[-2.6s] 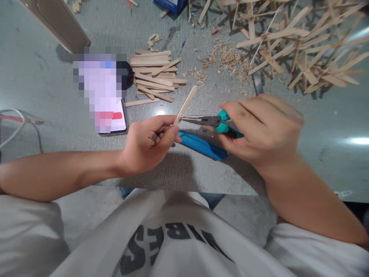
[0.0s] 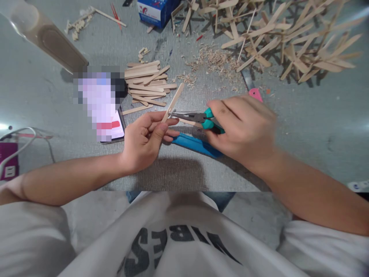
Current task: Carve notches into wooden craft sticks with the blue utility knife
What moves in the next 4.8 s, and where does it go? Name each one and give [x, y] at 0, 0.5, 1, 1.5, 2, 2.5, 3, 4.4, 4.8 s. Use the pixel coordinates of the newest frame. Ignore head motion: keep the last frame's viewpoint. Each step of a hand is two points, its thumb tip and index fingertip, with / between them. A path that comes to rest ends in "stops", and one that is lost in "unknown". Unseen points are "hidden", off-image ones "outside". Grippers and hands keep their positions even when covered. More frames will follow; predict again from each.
teal-handled needle-nose pliers: [206, 119] [251, 92] [218, 99] [214, 102] [217, 97] stops
wooden craft stick: [173, 104] [179, 105] [178, 107] [174, 102] [176, 105] [179, 109] [182, 115] [199, 155] [202, 159]
wooden craft stick: [190, 123] [190, 123] [190, 123] [190, 123] [191, 124] [194, 128] [196, 134] [186, 148] [188, 152]
left hand: [174, 120]/[171, 118] [172, 118]/[167, 121] [170, 120]/[163, 122] [169, 119]/[163, 118] [171, 120]/[164, 121] [171, 127]/[167, 121] [174, 131]/[168, 130] [178, 157]/[182, 156] [181, 163]/[186, 163]
right hand: [207, 122]/[202, 110] [233, 101]/[230, 103] [208, 106]/[212, 97] [199, 113]/[205, 102] [200, 125]/[199, 127] [199, 134]/[201, 135] [191, 141]/[198, 140] [197, 149]/[180, 147] [197, 155]/[188, 154]

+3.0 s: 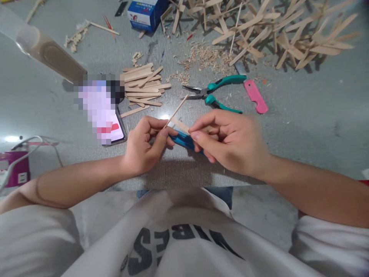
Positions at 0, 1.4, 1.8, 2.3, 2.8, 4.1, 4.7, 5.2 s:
blue utility knife: [186, 141] [186, 141] [186, 141] [186, 141] [186, 141] [190, 142] [205, 108] [201, 107]
wooden craft stick: [175, 113] [193, 149] [195, 153] [195, 151] [192, 156] [181, 115] [187, 131] [164, 101]
wooden craft stick: [186, 129] [179, 144] [182, 147] [179, 150] [176, 153] [187, 113] stops
left hand: [169, 128]/[164, 128] [175, 154]/[176, 152] [177, 159]/[181, 158] [180, 151]/[180, 151] [177, 145]/[174, 152] [176, 130]/[174, 133] [171, 136]/[165, 136] [168, 118]/[160, 119]
right hand: [186, 137]/[192, 136] [193, 144]/[176, 143] [193, 150]/[184, 150] [188, 149]/[182, 149] [191, 153]/[181, 148] [180, 149]/[189, 136] [196, 116]/[203, 111] [192, 124]/[198, 97]

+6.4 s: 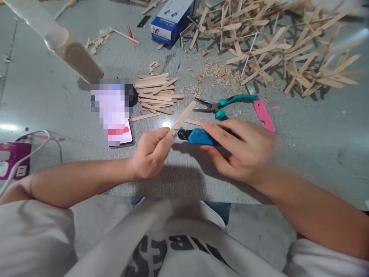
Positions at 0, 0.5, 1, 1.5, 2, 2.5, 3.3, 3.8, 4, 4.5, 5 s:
blue utility knife: [203, 137] [210, 130] [204, 139] [221, 119] [229, 97] [197, 122] [211, 122] [202, 133] [205, 139] [215, 124] [217, 124]
wooden craft stick: [182, 119] [184, 124] [183, 119] [182, 124] [191, 142] [185, 148] [175, 126] [173, 117] [173, 117] [171, 117] [175, 126]
wooden craft stick: [197, 122] [197, 122] [197, 122] [197, 122] [197, 122] [197, 122] [197, 122] [190, 146] [197, 152] [188, 142] [188, 142]
left hand: [173, 134]/[162, 152] [174, 136]/[161, 153] [174, 134]/[162, 153] [175, 139]/[161, 156] [178, 150]/[164, 156] [171, 151]/[157, 154] [161, 132]/[144, 140] [185, 184]/[184, 153] [184, 180]/[189, 154] [181, 164]/[183, 133] [181, 166]/[193, 145]
right hand: [202, 145]/[199, 126] [209, 137]/[211, 115] [201, 145]/[197, 127] [212, 126]/[213, 110] [227, 104]/[226, 97] [212, 129]/[208, 131] [209, 134]/[214, 141] [195, 148]/[205, 157] [197, 148]/[209, 159] [202, 131]/[210, 140] [202, 130]/[209, 137]

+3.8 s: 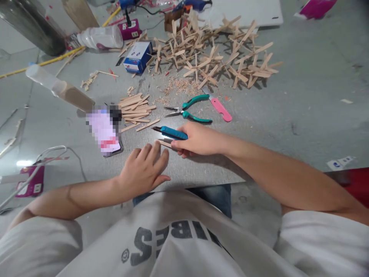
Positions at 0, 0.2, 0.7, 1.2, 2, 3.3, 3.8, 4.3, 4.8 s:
blue utility knife: [174, 133] [176, 136] [179, 124] [180, 123] [178, 130] [199, 137] [202, 140] [190, 145] [190, 143]
wooden craft stick: [148, 125] [148, 125] [147, 125] [152, 131] stops
left hand: [170, 178]/[165, 152] [169, 175]/[168, 151] [165, 162]/[160, 136] [164, 162]/[168, 144] [169, 178]/[172, 149] stops
right hand: [169, 145]/[178, 151] [170, 145]/[181, 152] [169, 131]/[180, 137] [170, 130]/[178, 135] [174, 134]/[168, 131] [181, 138]/[176, 127] [187, 142]/[177, 129] [179, 148]/[165, 134] [177, 147]/[164, 135]

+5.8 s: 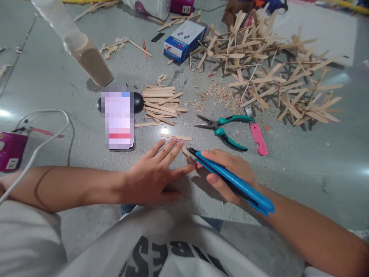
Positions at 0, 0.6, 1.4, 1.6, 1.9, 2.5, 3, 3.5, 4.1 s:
blue utility knife: [233, 181] [229, 179] [235, 183] [234, 182] [232, 185] [229, 186] stops
right hand: [206, 178]/[195, 154] [208, 190]/[195, 154] [203, 176]/[196, 158] [202, 167]/[197, 158] stops

